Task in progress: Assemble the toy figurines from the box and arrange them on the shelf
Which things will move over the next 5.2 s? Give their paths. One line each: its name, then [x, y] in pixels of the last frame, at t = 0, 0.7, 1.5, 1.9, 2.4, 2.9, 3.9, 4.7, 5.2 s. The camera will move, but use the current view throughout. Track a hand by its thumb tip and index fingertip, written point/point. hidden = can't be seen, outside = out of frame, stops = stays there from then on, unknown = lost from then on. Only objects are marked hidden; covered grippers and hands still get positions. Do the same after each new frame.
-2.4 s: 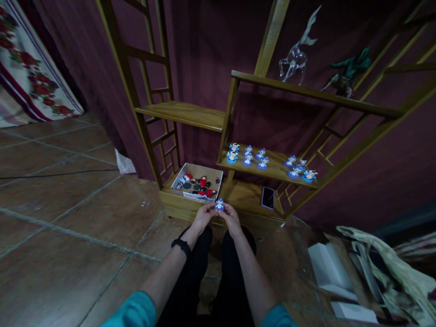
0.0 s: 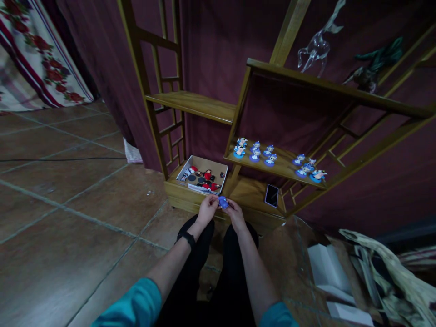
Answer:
left hand: [221, 201]/[220, 200] [221, 202]/[221, 199] [222, 202]/[223, 196] [223, 202]/[224, 197] [223, 202]/[224, 197] [223, 202]/[224, 197] [229, 208]/[226, 199] stops

